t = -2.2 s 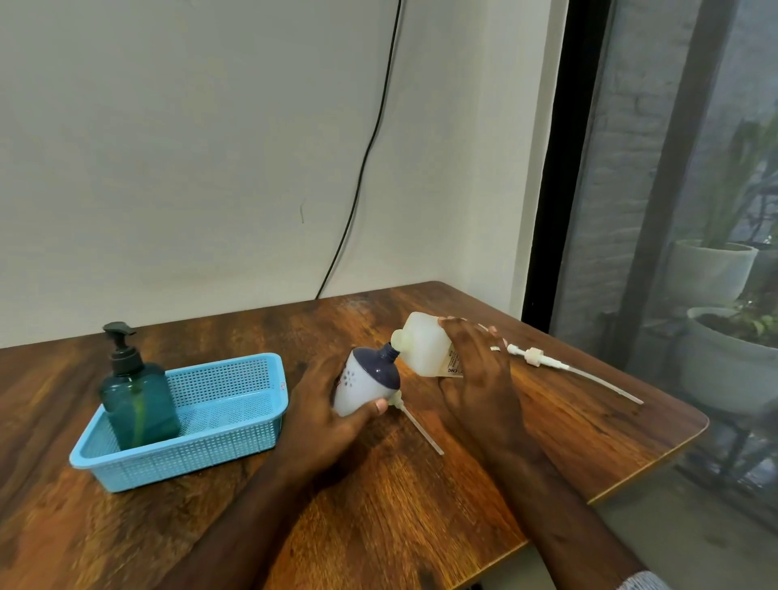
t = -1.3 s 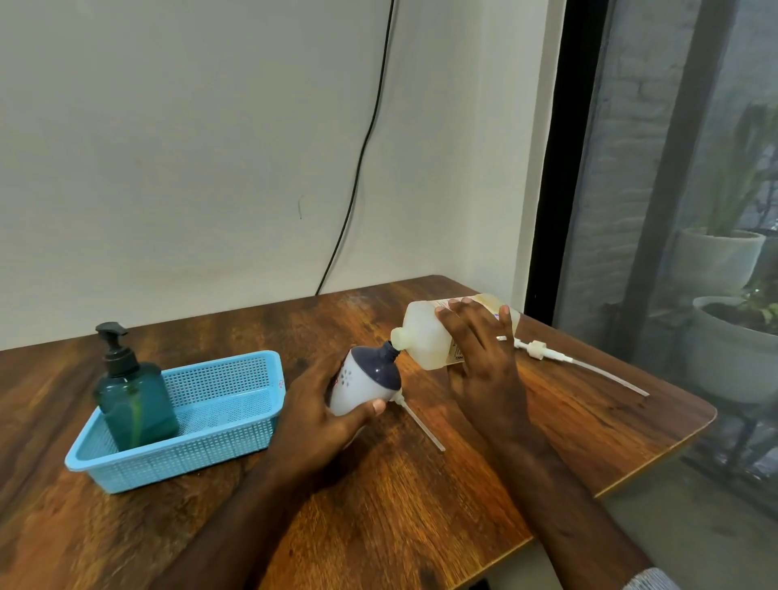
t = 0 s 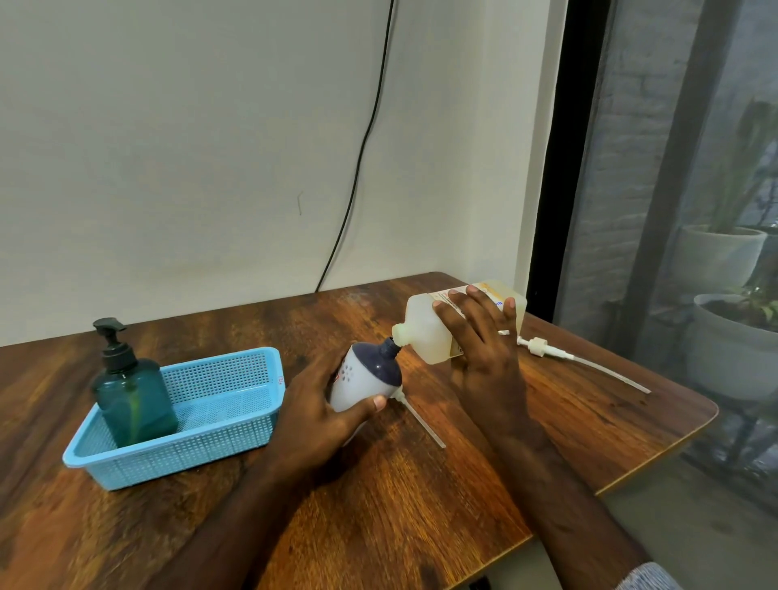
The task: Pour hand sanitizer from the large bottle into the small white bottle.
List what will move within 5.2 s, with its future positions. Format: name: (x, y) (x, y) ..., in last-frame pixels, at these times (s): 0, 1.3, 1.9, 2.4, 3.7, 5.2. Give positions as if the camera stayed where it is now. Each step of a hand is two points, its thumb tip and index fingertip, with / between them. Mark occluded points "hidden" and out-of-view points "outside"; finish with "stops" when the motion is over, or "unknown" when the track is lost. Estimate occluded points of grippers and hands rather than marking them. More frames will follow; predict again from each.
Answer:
right hand: (441, 351)/(444, 297) (441, 350)/(441, 299) (441, 348)/(439, 301) (441, 346)/(439, 295) (447, 338)/(437, 300) (435, 326)/(436, 298)

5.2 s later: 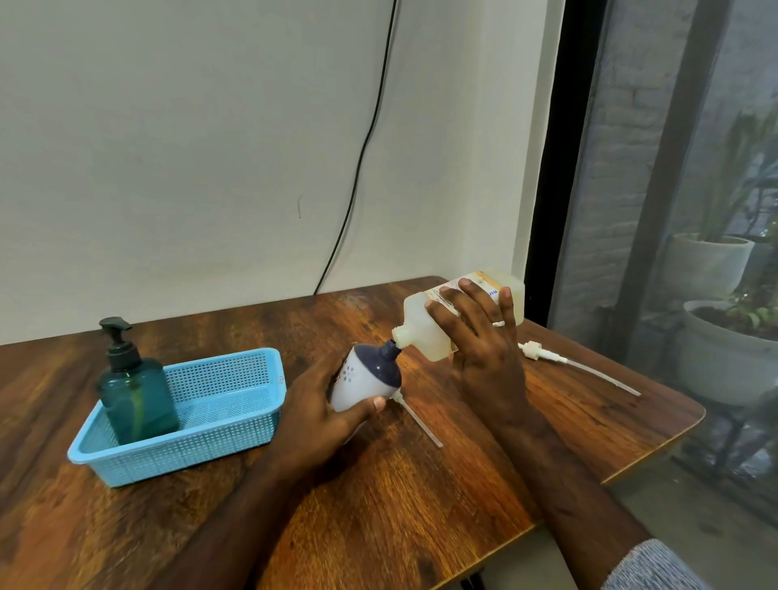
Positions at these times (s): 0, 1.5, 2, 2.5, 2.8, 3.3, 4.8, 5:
large translucent sanitizer bottle: (459, 315) (446, 311) (438, 302) (426, 293) (405, 286) (379, 272) (374, 260) (374, 257)
small white bottle with navy top: (363, 381) (361, 382) (360, 383) (357, 383) (352, 386) stops
left hand: (384, 399)/(361, 350) (383, 401)/(355, 348) (379, 398)/(353, 345) (376, 394)/(346, 345) (374, 393)/(345, 347) (372, 392)/(346, 353) (369, 390)/(340, 344) (371, 389)/(339, 344)
right hand: (433, 328)/(434, 301) (437, 327)/(428, 296) (443, 318)/(421, 289) (448, 312)/(412, 284) (445, 300)/(405, 281) (428, 284)/(393, 279) (399, 278)/(375, 282) (398, 277)/(370, 281)

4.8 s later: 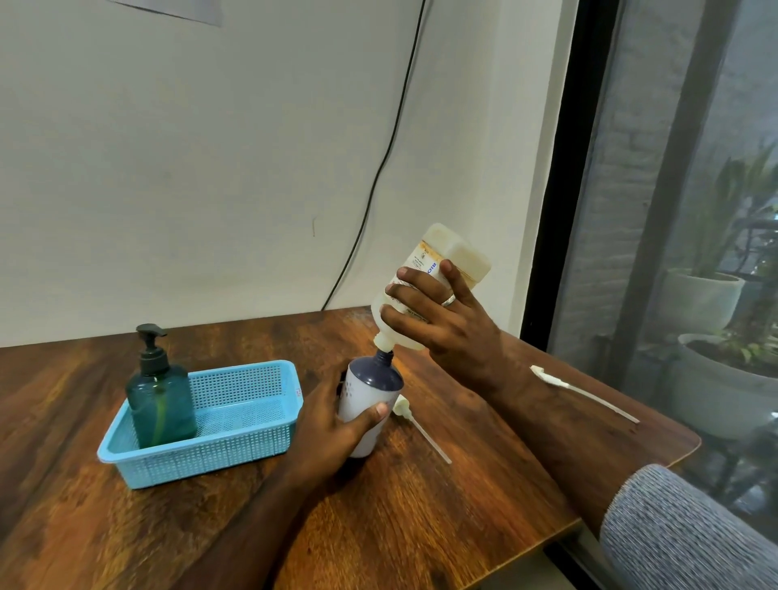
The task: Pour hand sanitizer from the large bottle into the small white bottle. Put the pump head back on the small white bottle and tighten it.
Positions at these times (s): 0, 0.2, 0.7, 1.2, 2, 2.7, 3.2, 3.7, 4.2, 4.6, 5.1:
large translucent sanitizer bottle: (429, 287) (426, 284) (435, 291) (441, 351) (442, 358) stops
white pump head with short tube: (405, 410) (405, 410) (405, 410) (405, 410) (405, 410) (404, 352) (429, 268) (385, 289) (379, 326) (380, 327) (371, 342)
left hand: (386, 404)/(359, 360) (388, 404)/(359, 359) (389, 405)/(360, 360) (389, 408)/(361, 363) (383, 400)/(360, 363) (379, 396)/(360, 363) (378, 391)/(350, 351) stops
right hand: (420, 300)/(396, 302) (418, 299)/(391, 301) (433, 304)/(400, 301) (429, 372)/(448, 323) (443, 375)/(458, 361) (395, 352)/(405, 337) (424, 270)/(440, 259) (379, 293)/(392, 279) (376, 333)/(383, 313) (378, 334)/(387, 313) (381, 343)/(377, 324)

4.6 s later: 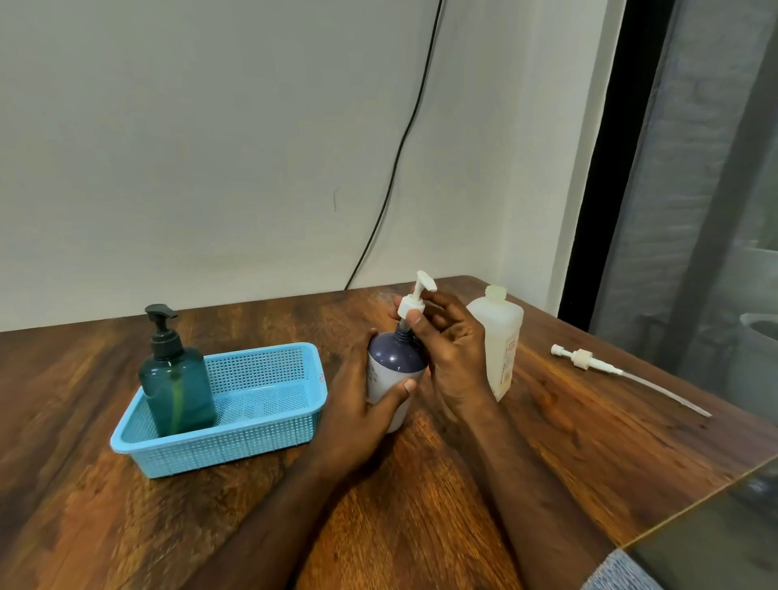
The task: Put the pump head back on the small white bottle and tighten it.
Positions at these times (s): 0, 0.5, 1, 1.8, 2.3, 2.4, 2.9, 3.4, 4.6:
white pump head with short tube: (411, 307) (401, 323) (400, 322) (407, 324) (398, 323) (403, 322) (402, 327) (401, 327) (388, 322)
left hand: (413, 379)/(377, 327) (409, 375)/(375, 328) (412, 375)/(382, 332) (414, 379)/(379, 329) (409, 377)/(374, 328) (410, 377)/(379, 329) (411, 379)/(379, 332) (408, 377)/(375, 330) (404, 411)/(370, 339)
right hand: (408, 315)/(418, 290) (411, 325)/(407, 303) (404, 322)/(408, 304) (417, 313)/(410, 297) (398, 325)/(403, 308) (391, 331)/(410, 311) (408, 317)/(403, 305) (395, 328)/(399, 312) (383, 362)/(415, 329)

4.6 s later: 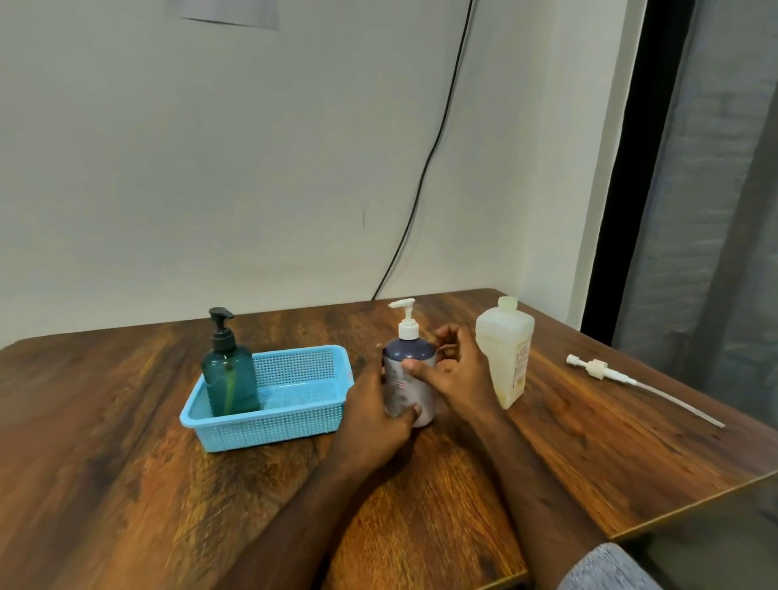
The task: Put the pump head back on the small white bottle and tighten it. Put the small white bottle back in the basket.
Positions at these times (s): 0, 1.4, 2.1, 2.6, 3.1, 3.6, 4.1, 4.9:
small white bottle with navy top: (410, 380) (319, 364) (316, 366) (313, 367) (313, 367) (313, 367) (313, 367) (311, 323)
white pump head with short tube: (408, 327) (318, 320) (312, 321) (312, 321) (312, 321) (312, 321) (312, 321) (302, 286)
light blue plastic basket: (272, 398) (272, 398) (272, 398) (272, 398) (272, 398) (272, 398) (272, 398) (281, 353)
dark green pump bottle: (230, 375) (230, 375) (230, 375) (230, 375) (230, 375) (230, 375) (230, 375) (239, 331)
left hand: (421, 406)/(393, 342) (257, 363)/(248, 370) (374, 349)/(365, 359) (543, 381)/(538, 384) (542, 374)/(538, 373) (498, 351)/(490, 356) (287, 381)/(278, 400) (211, 354)/(216, 357)
right hand: (404, 362)/(433, 335) (306, 376)/(319, 324) (384, 349)/(387, 340) (575, 368)/(580, 366) (591, 365)/(586, 350) (548, 354)/(555, 354) (363, 376)/(374, 394) (338, 335)/(336, 344)

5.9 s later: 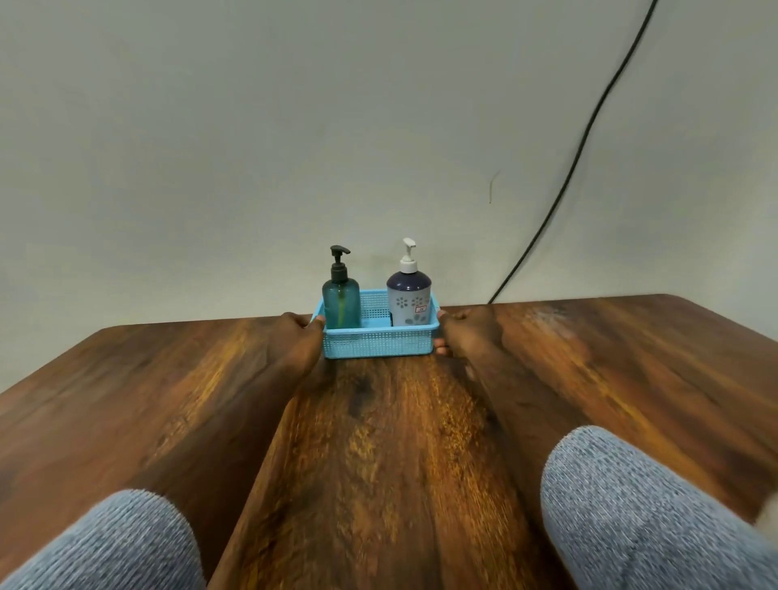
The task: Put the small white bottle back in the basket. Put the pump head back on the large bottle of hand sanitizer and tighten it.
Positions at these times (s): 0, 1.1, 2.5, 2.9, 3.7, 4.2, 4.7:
large translucent sanitizer bottle: outside outside outside (736, 450) (550, 451) (543, 454) (537, 452)
white pump head with long tube: outside outside hidden outside (652, 377) (660, 388) (638, 383)
left hand: (320, 314)/(315, 320) outside outside outside/(705, 406) (597, 507)/(516, 408) (589, 503)/(511, 404) (579, 494)/(512, 409)
right hand: (442, 310)/(443, 324) outside outside outside (623, 384)/(641, 361) (630, 384)/(647, 356) (639, 375)/(626, 343)

